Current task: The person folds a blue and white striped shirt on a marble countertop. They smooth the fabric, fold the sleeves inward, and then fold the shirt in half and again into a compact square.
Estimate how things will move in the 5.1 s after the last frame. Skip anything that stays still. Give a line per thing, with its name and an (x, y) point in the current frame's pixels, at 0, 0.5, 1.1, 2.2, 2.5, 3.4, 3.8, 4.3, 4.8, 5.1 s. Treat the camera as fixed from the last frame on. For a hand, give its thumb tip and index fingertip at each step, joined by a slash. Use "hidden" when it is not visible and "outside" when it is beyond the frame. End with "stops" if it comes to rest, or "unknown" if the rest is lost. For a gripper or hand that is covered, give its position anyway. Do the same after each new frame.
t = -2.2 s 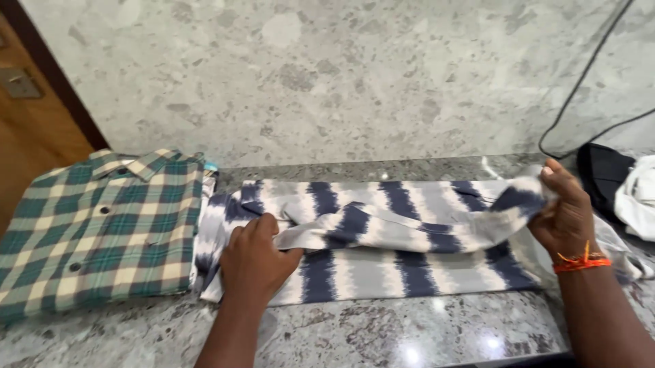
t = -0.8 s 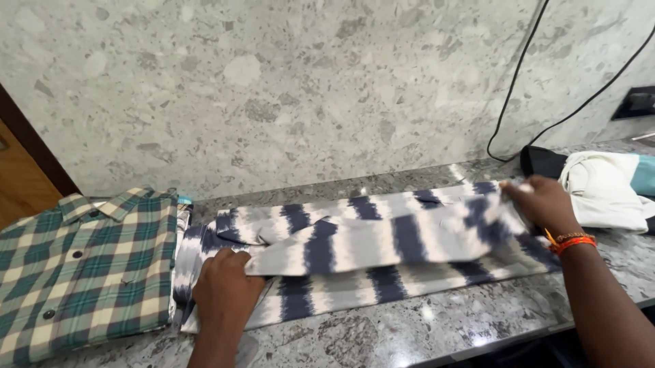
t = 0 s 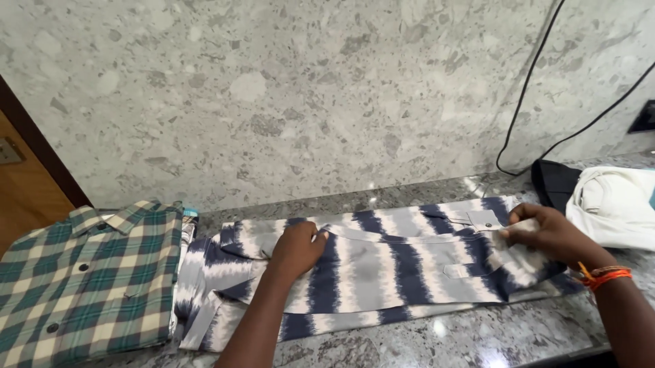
blue and white striped shirt: (374, 271) (369, 257) (372, 269) (372, 267) (372, 265) (376, 266) (381, 269) (382, 263) stops
left hand: (330, 234)/(313, 243) (318, 225)/(302, 227) (322, 277)/(302, 256) (327, 249)/(308, 247) (348, 252)/(337, 220) (301, 287)/(287, 251) (345, 259)/(334, 229) (359, 264)/(342, 232) (333, 258)/(308, 227) (330, 256)/(304, 227)
right hand: (503, 235)/(512, 228) (494, 214)/(513, 204) (503, 223)/(527, 201) (515, 210)/(527, 177) (485, 214)/(505, 176) (426, 246)/(442, 215) (438, 245)/(455, 216) (438, 244)/(451, 216) (449, 232)/(469, 209) (471, 221)/(498, 208)

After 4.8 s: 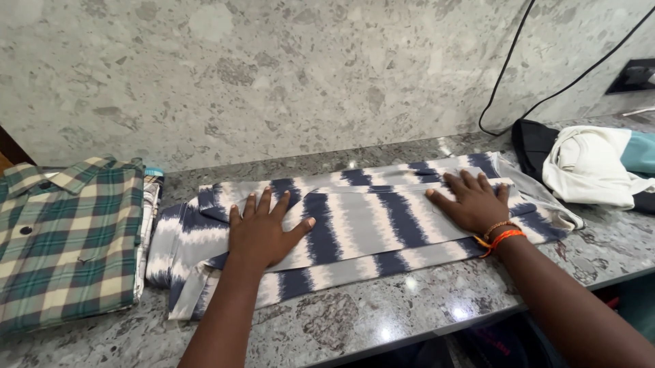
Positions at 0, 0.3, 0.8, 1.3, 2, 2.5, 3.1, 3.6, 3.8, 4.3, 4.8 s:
blue and white striped shirt: (358, 227) (360, 227) (357, 226) (359, 228) (357, 234) (357, 233) (308, 246) (310, 248) (308, 250) (310, 231) (301, 233)
left hand: (312, 225)/(285, 193) (309, 223)/(280, 193) (300, 219)/(277, 195) (292, 229)/(263, 201) (288, 235)/(261, 205) (288, 234)/(259, 204) (284, 236)/(255, 206) (309, 215)/(286, 200) (347, 197)/(304, 175) (311, 170)/(311, 151) (301, 170)/(303, 157)
right hand: (430, 196)/(449, 174) (451, 186)/(476, 173) (455, 184)/(479, 171) (468, 183)/(510, 182) (476, 190)/(498, 175) (476, 160)/(478, 126) (360, 194)/(349, 154) (360, 185)/(354, 156) (370, 214)/(360, 191) (350, 265)/(346, 211) (308, 261)/(303, 215)

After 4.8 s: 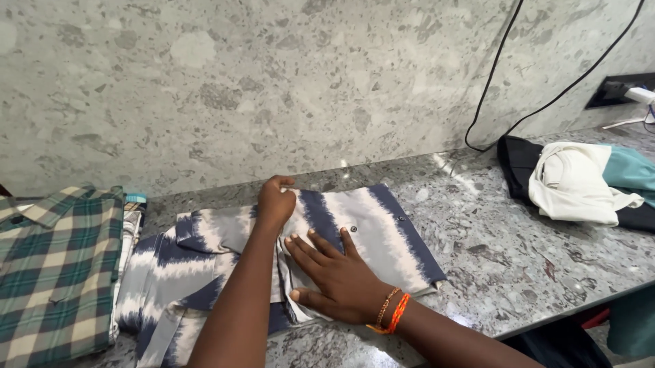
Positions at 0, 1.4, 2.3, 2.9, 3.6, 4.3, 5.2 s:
blue and white striped shirt: (287, 262) (284, 268) (287, 271) (283, 268) (291, 272) (324, 264) (335, 265)
left hand: (287, 194)/(289, 180) (332, 310)/(329, 307) (307, 325)/(306, 313) (304, 311)/(298, 321) (369, 293)/(342, 244) (400, 255)/(361, 217) (357, 212)/(330, 192)
right hand: (293, 297)/(287, 246) (416, 277)/(405, 259) (441, 287)/(411, 243) (412, 293)/(382, 279) (357, 270)/(356, 225) (407, 236)/(433, 197) (389, 219)/(407, 195)

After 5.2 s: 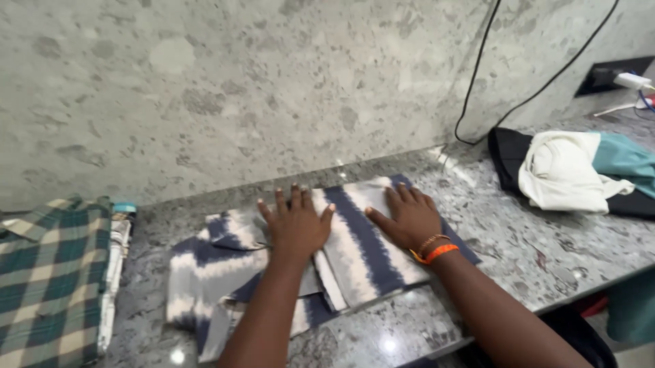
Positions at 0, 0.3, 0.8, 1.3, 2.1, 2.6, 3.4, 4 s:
blue and white striped shirt: (315, 261) (319, 250) (310, 249) (240, 284) (230, 273) (235, 265) (240, 260) (242, 256)
left hand: (335, 206)/(308, 187) (368, 229)/(343, 205) (318, 165)/(315, 166) (136, 169)/(208, 194) (207, 243)/(176, 205) (224, 266)/(184, 238) (237, 235)/(209, 217) (228, 242)/(215, 265)
right hand: (368, 212)/(387, 187) (403, 207)/(441, 189) (377, 164)/(376, 160) (178, 233)/(179, 180) (230, 280)/(231, 232) (252, 256)/(274, 209) (266, 239)/(308, 193) (274, 195)/(273, 196)

